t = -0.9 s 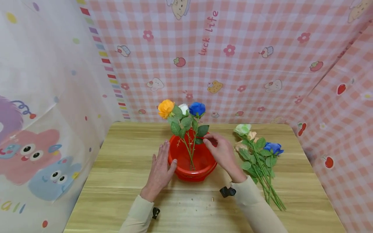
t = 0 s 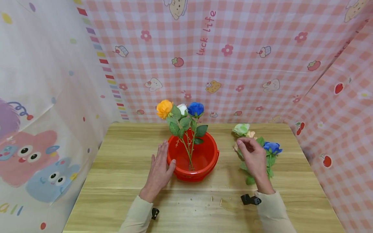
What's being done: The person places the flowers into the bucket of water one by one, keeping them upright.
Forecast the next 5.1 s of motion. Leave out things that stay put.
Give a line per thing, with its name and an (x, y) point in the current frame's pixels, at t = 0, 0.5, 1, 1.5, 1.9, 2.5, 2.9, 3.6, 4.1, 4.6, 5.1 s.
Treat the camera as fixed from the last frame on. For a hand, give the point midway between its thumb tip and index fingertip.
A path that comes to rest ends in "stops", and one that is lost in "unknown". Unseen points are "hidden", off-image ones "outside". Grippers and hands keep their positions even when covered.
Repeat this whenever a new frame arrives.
blue rose: (272, 149) (272, 149) (272, 149) (272, 149) (272, 149) (272, 149) (272, 149) (276, 141) (289, 133) (295, 126) (300, 117)
right hand: (235, 140) (253, 141) (267, 148) (272, 157) (273, 164) (268, 170) (266, 172) (268, 167) (277, 161) (279, 153) (277, 147)

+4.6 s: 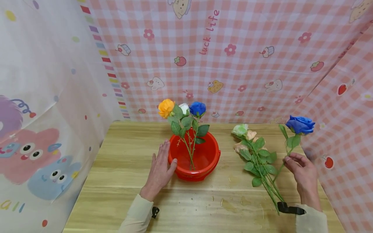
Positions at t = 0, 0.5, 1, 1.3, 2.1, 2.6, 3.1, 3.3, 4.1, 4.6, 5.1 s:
blue rose: (300, 127) (305, 117) (303, 108) (297, 104) (267, 91) (243, 89) (226, 95) (219, 97) (203, 108) (193, 110) (189, 112)
right hand: (281, 154) (279, 147) (274, 141) (267, 138) (242, 129) (224, 126) (213, 128) (209, 129) (198, 134) (195, 138) (193, 140)

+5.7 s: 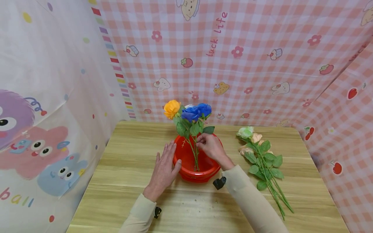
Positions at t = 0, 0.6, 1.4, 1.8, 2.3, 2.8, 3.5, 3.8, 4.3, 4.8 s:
blue rose: (191, 115) (172, 131) stops
right hand: (195, 142) (199, 141) (225, 140) (243, 141) (259, 143) (267, 145) (268, 149) (266, 150) (263, 152) (261, 157)

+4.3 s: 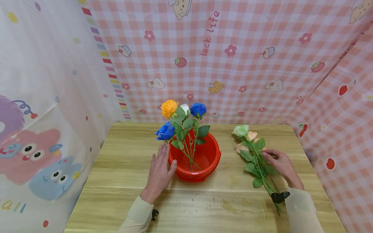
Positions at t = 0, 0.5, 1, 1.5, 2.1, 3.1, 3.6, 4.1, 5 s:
pale green rose: (241, 131) (241, 131) (241, 131) (241, 132) (248, 124) (262, 109) (266, 101) (266, 93) (263, 72)
right hand: (258, 150) (257, 155) (256, 157) (256, 158) (260, 155) (266, 145) (266, 142) (260, 137) (247, 127)

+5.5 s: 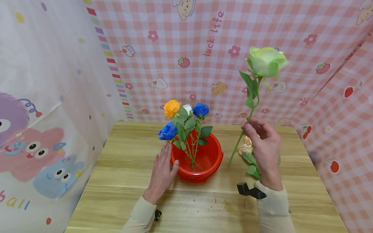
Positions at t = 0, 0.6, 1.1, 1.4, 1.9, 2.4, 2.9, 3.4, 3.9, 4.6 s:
pale green rose: (266, 63) (254, 59) (229, 71) (218, 82) (206, 94) (189, 103) (177, 107) (172, 108) (166, 110) (165, 109)
right hand: (242, 123) (230, 119) (216, 123) (210, 127) (204, 134) (198, 138) (194, 140) (191, 141) (191, 142) (209, 141)

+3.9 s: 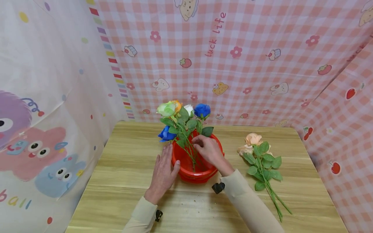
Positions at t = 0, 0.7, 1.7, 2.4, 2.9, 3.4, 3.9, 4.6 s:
right hand: (192, 142) (210, 142) (245, 148) (254, 154) (257, 157) (257, 162) (256, 164) (257, 165)

